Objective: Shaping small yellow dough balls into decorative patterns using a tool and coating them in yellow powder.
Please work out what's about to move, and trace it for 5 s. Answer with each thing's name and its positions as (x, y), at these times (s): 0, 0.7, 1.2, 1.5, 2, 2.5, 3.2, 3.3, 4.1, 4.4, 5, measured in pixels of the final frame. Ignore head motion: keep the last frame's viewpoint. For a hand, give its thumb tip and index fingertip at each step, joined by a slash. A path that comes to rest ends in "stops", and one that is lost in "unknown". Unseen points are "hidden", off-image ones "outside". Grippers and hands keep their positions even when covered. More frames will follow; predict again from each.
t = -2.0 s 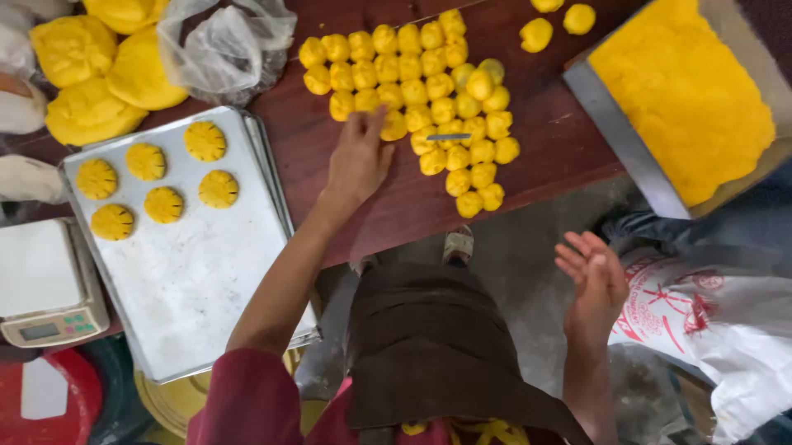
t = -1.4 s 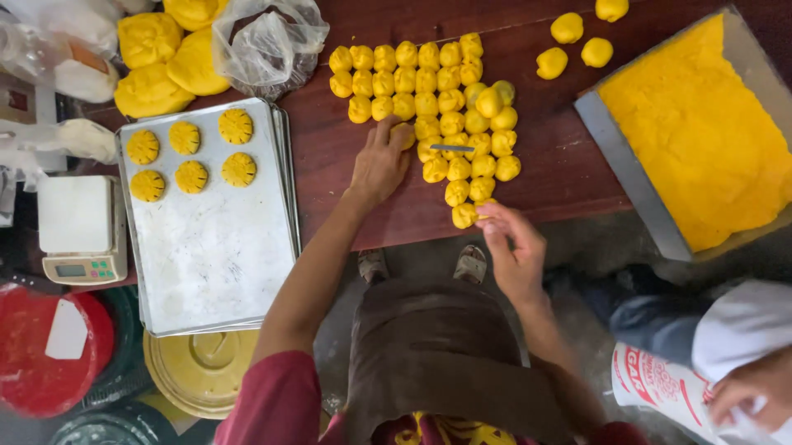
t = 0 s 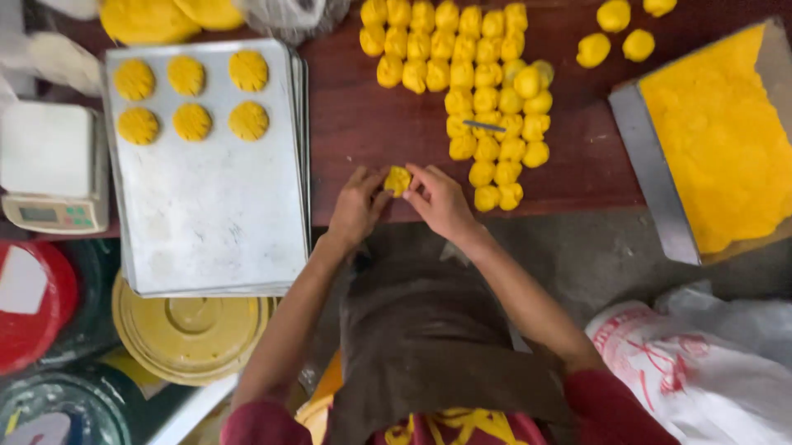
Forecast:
yellow dough piece: (396, 180) (381, 178) (399, 178) (393, 189) (388, 173) (394, 176) (370, 181) (384, 170) (375, 170) (372, 172) (382, 176)
left hand: (388, 186)/(386, 162) (366, 176)/(371, 160) (393, 182)/(395, 172) (385, 188)/(385, 175) (381, 182)/(380, 167) (381, 175)/(382, 170) (350, 192)/(350, 175) (378, 181)/(376, 155) (380, 214)/(383, 184) (402, 222)/(385, 173) (362, 174)/(360, 156)
right hand: (406, 188)/(408, 163) (394, 188)/(396, 171) (407, 183)/(408, 175) (396, 192)/(393, 174) (397, 182)/(400, 173) (401, 176)/(402, 171) (350, 129)/(355, 94) (401, 112)/(391, 108) (443, 180)/(439, 172) (443, 172)/(443, 161) (407, 188)/(404, 174)

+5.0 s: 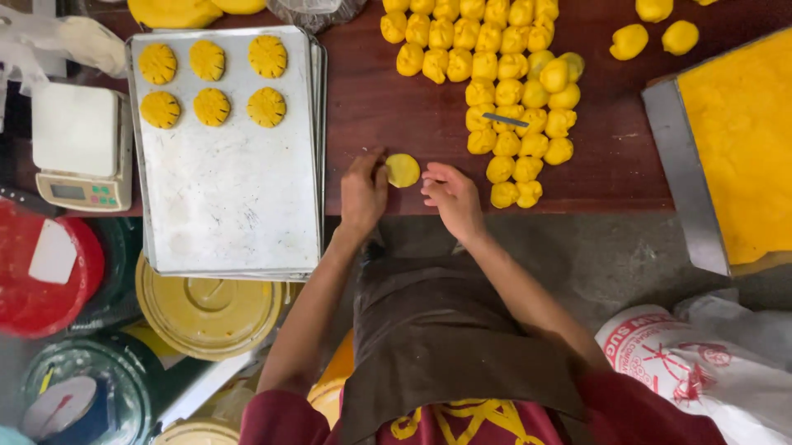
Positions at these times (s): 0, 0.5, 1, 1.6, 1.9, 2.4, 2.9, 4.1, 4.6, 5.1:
yellow dough piece: (401, 171) (393, 167) (406, 164) (394, 166) (405, 171) (399, 156) (381, 147) (380, 166) (418, 178) (389, 175)
small metal blade: (505, 120) (505, 120) (505, 120) (496, 120) (516, 132) (449, 167) (436, 171) (441, 186) (450, 185) (435, 182)
left hand: (381, 168)/(380, 149) (375, 147)/(379, 131) (423, 204)/(412, 155) (389, 164)/(378, 134) (405, 178)/(400, 160) (379, 150)/(393, 142) (376, 136)/(387, 123) (382, 167)/(396, 133) (423, 181)/(424, 142) (393, 179)/(404, 135)
right hand: (426, 184)/(423, 169) (422, 166)/(424, 154) (467, 162)/(465, 147) (488, 119)/(489, 108) (505, 125)/(509, 120) (444, 174)/(440, 158) (422, 173)/(423, 156) (427, 184)/(425, 180) (454, 192)/(456, 188) (423, 182)/(418, 178)

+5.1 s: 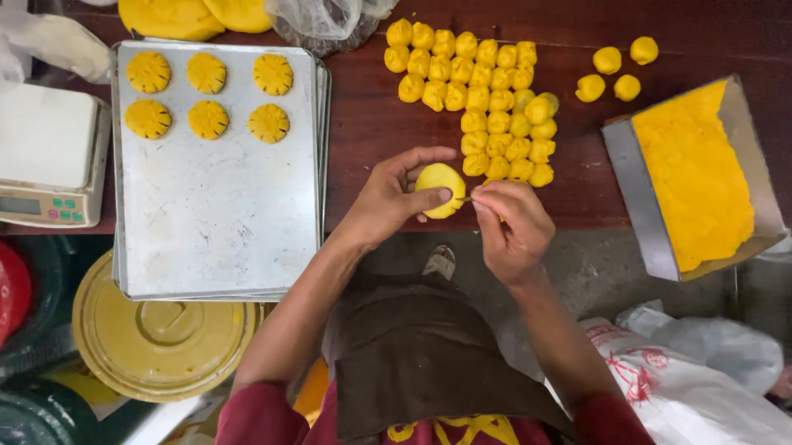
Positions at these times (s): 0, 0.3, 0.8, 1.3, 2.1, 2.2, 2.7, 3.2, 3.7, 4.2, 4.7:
yellow dough piece: (439, 190) (432, 177) (463, 196) (424, 188) (457, 205) (448, 204) (434, 194) (464, 199) (435, 193) (459, 198) (437, 195)
small metal blade: (468, 199) (497, 195) (488, 198) (456, 195) (482, 207) (483, 201) (456, 198) (497, 202) (476, 204) (515, 198) (464, 191)
left hand: (447, 194)/(452, 155) (437, 181)/(443, 140) (477, 198)/(476, 161) (432, 191)/(447, 167) (469, 207)/(470, 164) (459, 208)/(460, 166) (441, 195)/(456, 167) (472, 200)/(476, 168) (436, 189)/(452, 171) (465, 197)/(465, 171) (443, 191)/(457, 162)
right hand: (480, 197)/(480, 192) (498, 191)/(500, 185) (501, 199)/(501, 195) (467, 191)/(466, 187) (498, 205)/(498, 201) (497, 203)/(497, 197) (469, 198)/(468, 193) (513, 200)/(511, 196) (487, 199)/(487, 196) (519, 195)/(517, 190) (476, 191)/(472, 185)

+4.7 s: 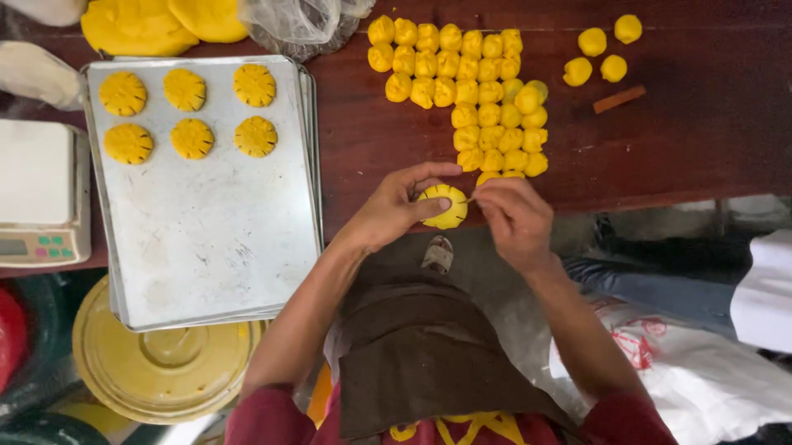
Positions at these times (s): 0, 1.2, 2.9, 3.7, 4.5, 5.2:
yellow dough piece: (442, 206) outside (665, 196) hidden hidden outside
small metal blade: (468, 200) hidden (524, 156) (524, 156) (524, 156) hidden
metal box of yellow powder: hidden hidden outside hidden outside (555, 441)
left hand: (447, 203)/(458, 171) outside outside unknown
right hand: (480, 200)/(477, 195) outside (691, 205)/(680, 192) (585, 280)/(590, 277) (621, 334)/(626, 333) outside

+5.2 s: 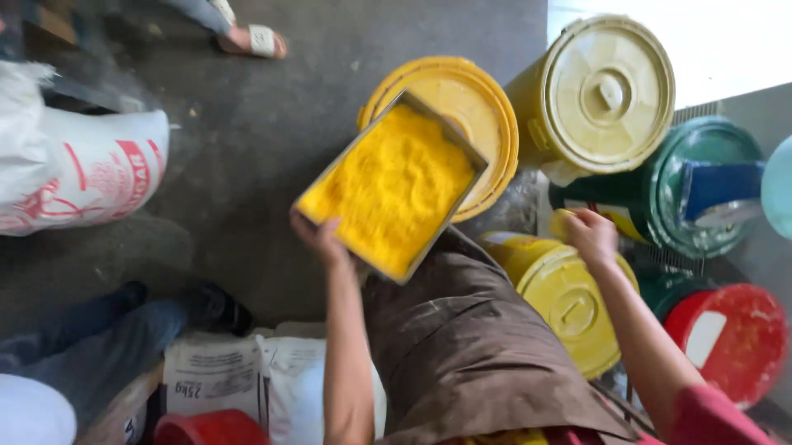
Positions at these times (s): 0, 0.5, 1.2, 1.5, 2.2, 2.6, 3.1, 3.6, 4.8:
yellow dough piece: (563, 225) (563, 246) (528, 162) (520, 152) (515, 128) (539, 105) (495, 99) (479, 112) (467, 261)
metal box of yellow powder: (391, 187) (459, 154) (453, 147) (452, 145) (454, 143) (447, 124) (392, 138) (389, 147) (389, 147)
left hand: (339, 218)/(299, 198) (401, 206)/(375, 195) (405, 200)/(390, 203) (419, 178)/(402, 186) (390, 181)/(399, 186) (387, 164)/(399, 169) (370, 199)/(383, 197) (535, 213)/(528, 213) (487, 315)/(474, 321)
right hand: (566, 212)/(564, 211) (565, 234)/(562, 232) (526, 155)/(522, 151) (513, 145)/(510, 138) (514, 119)/(508, 117) (532, 94)/(527, 94) (491, 86)/(483, 89) (474, 104)/(468, 107) (462, 255)/(460, 259)

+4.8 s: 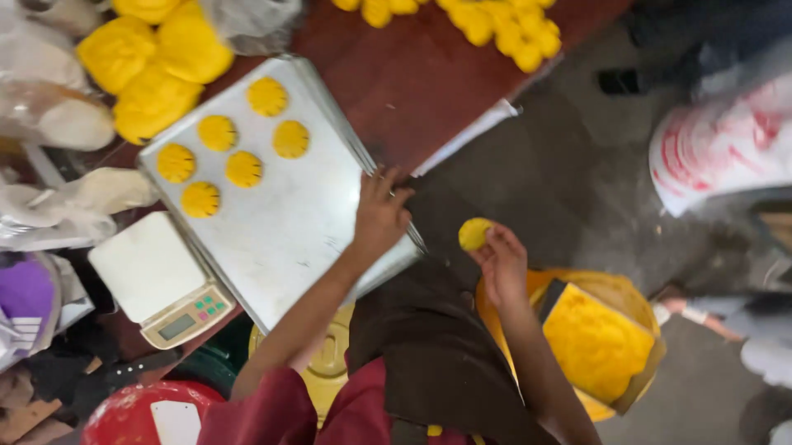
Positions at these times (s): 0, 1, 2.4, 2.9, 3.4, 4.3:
yellow dough piece: (476, 235) (630, 273) (679, 362) (649, 372) (653, 407) (741, 256)
left hand: (401, 212)/(408, 192) (339, 29)/outside (624, 257)/(670, 267) (644, 257)/(688, 253) (666, 261)/(686, 266) (702, 208)/(716, 197)
right hand: (490, 235)/(485, 229) (649, 282)/(650, 277) (695, 390)/(695, 376) (666, 396)/(665, 383) (667, 433)/(667, 420) (701, 287)/(730, 278)

